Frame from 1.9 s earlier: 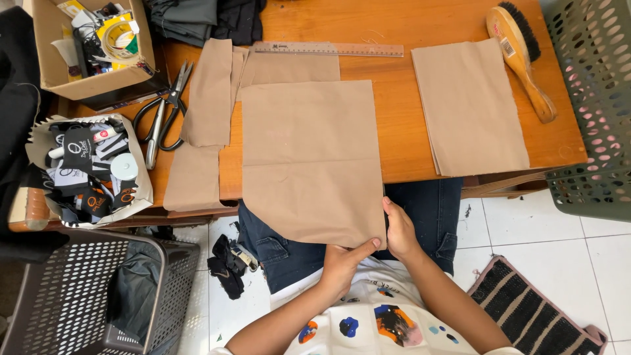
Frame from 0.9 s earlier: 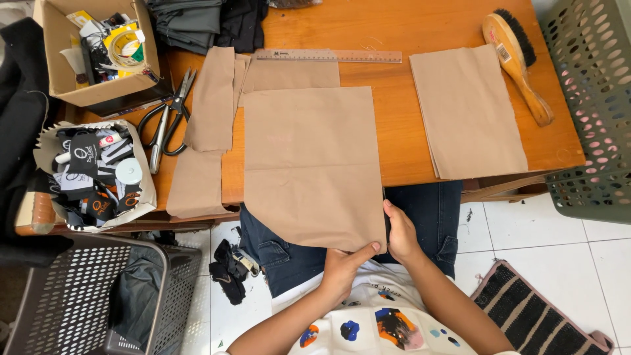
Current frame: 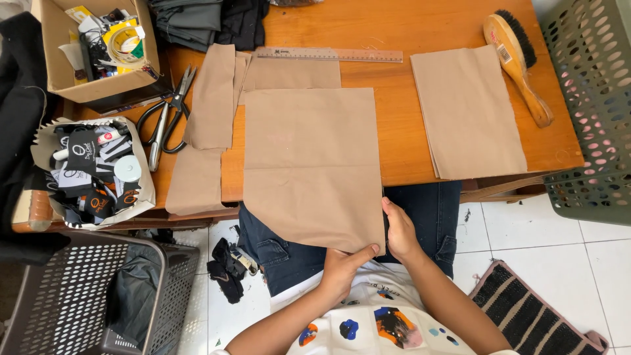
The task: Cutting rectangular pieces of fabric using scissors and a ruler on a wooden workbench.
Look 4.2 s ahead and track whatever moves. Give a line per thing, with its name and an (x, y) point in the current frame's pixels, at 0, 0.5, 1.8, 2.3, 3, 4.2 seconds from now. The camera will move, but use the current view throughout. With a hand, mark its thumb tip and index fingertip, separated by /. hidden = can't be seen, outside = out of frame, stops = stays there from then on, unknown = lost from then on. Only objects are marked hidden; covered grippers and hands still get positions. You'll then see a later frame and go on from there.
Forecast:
left hand: (376, 246)/(367, 226) (377, 246)/(367, 226) (379, 251)/(371, 231) (379, 252)/(370, 230) (380, 253)/(371, 233) (381, 254)/(375, 240)
right hand: (387, 199)/(368, 199) (388, 200)/(374, 198) (386, 189)/(367, 189) stops

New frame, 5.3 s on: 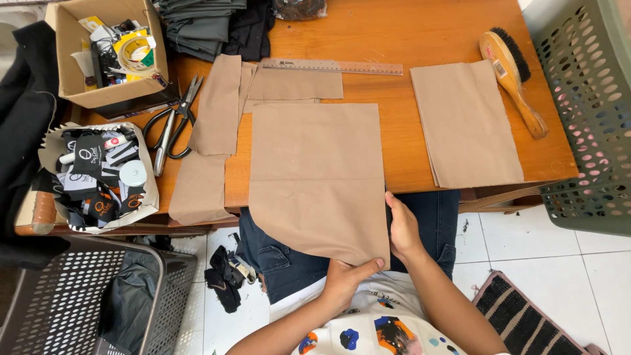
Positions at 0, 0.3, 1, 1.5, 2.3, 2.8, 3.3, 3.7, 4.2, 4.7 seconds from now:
small black thread snips: (388, 214) (389, 214) (388, 214) (389, 214) (406, 238) (407, 236) (400, 238) (400, 242) (406, 231) (396, 228)
left hand: (382, 262)/(379, 253) (382, 262)/(380, 254) (382, 262)/(379, 249) (382, 262)/(379, 251) (396, 302)/(379, 309) (376, 167)/(373, 140) (355, 125)/(348, 123) (381, 211)/(364, 224) (320, 252)/(342, 238) (350, 224)/(340, 209)
right hand: (388, 195)/(376, 195) (388, 193)/(370, 194) (388, 194)/(368, 196) (389, 195)/(377, 196) (383, 242)/(399, 247) (383, 239)/(401, 245) (377, 243)/(395, 247) (371, 250)/(392, 254) (379, 240)/(400, 245) (393, 233)/(380, 238)

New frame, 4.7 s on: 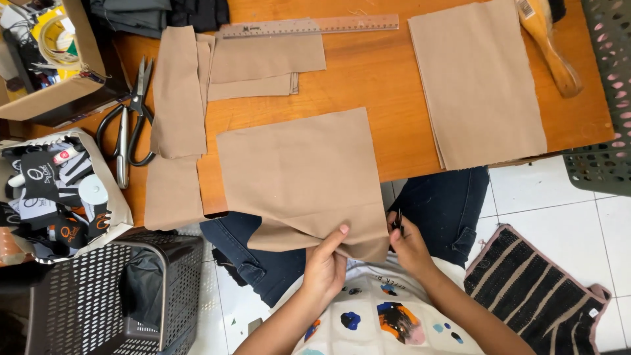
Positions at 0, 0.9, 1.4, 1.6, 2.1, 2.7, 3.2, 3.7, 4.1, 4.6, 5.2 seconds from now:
large tan fabric rectangle: (304, 188) (321, 204) (333, 230) (325, 244) (315, 254) (315, 256) (325, 259) (324, 254) stops
small black thread snips: (398, 223) (417, 253) (415, 261) (413, 280) (389, 283) (382, 267) (385, 255) hidden hidden hidden hidden
left hand: (345, 227)/(334, 206) (361, 225)/(347, 205) (352, 257)/(353, 234) (363, 273)/(348, 241) (369, 269)/(347, 244) (365, 267)/(343, 245) (365, 272)/(359, 256) (378, 271)/(355, 249) stops
right hand: (395, 231)/(382, 233) (423, 243)/(409, 258) (427, 248)/(399, 262) (418, 262)/(392, 273) (393, 265)/(369, 286) (395, 266)/(365, 271) (395, 259)/(376, 269) (402, 262)/(385, 279) stops

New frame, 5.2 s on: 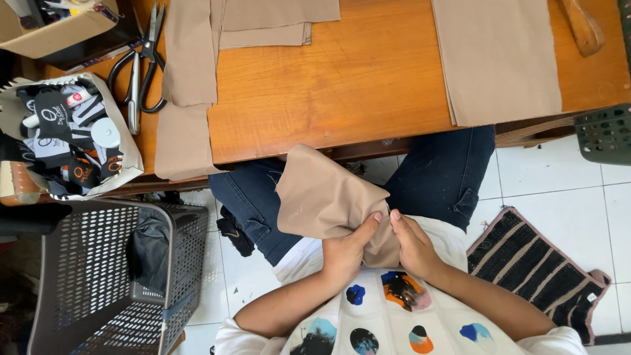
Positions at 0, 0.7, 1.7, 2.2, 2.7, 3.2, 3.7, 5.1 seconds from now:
large tan fabric rectangle: (330, 201) (331, 201) (360, 84) (322, 99) (288, 94) (323, 81) (323, 79) (332, 80)
small black thread snips: hidden hidden (432, 173) (418, 138) (436, 186) (431, 165) (432, 175) (413, 207)
left hand: (382, 216)/(358, 201) (384, 213)/(362, 198) (355, 82)/(369, 80) (304, 128)/(272, 98) (225, 14)/outside (383, 60)/(384, 69) (363, 163)/(368, 153) (406, 173)/(393, 159)
right hand: (403, 220)/(386, 238) (405, 218)/(386, 235) (392, 162)/(403, 164) (406, 141)/(420, 141) (395, 188)/(425, 201) (391, 166)/(417, 178) (404, 169)/(416, 188) (418, 188)/(399, 201)

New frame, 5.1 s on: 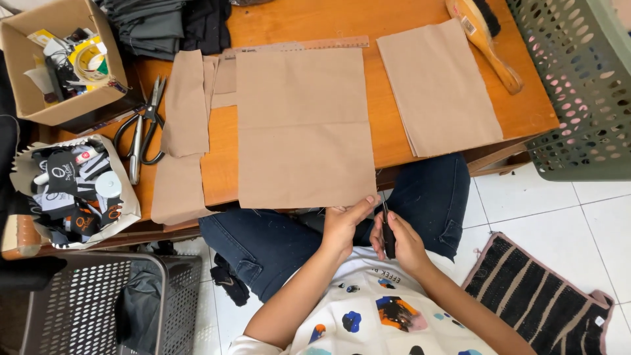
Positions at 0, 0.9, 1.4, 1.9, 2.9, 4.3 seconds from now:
left hand: (377, 200)/(366, 189) (382, 201)/(382, 208) (384, 202)/(383, 204) (382, 199)/(382, 218) (386, 196)/(384, 213) (380, 202)/(380, 218)
right hand: (390, 213)/(375, 227) (388, 203)/(378, 224) stops

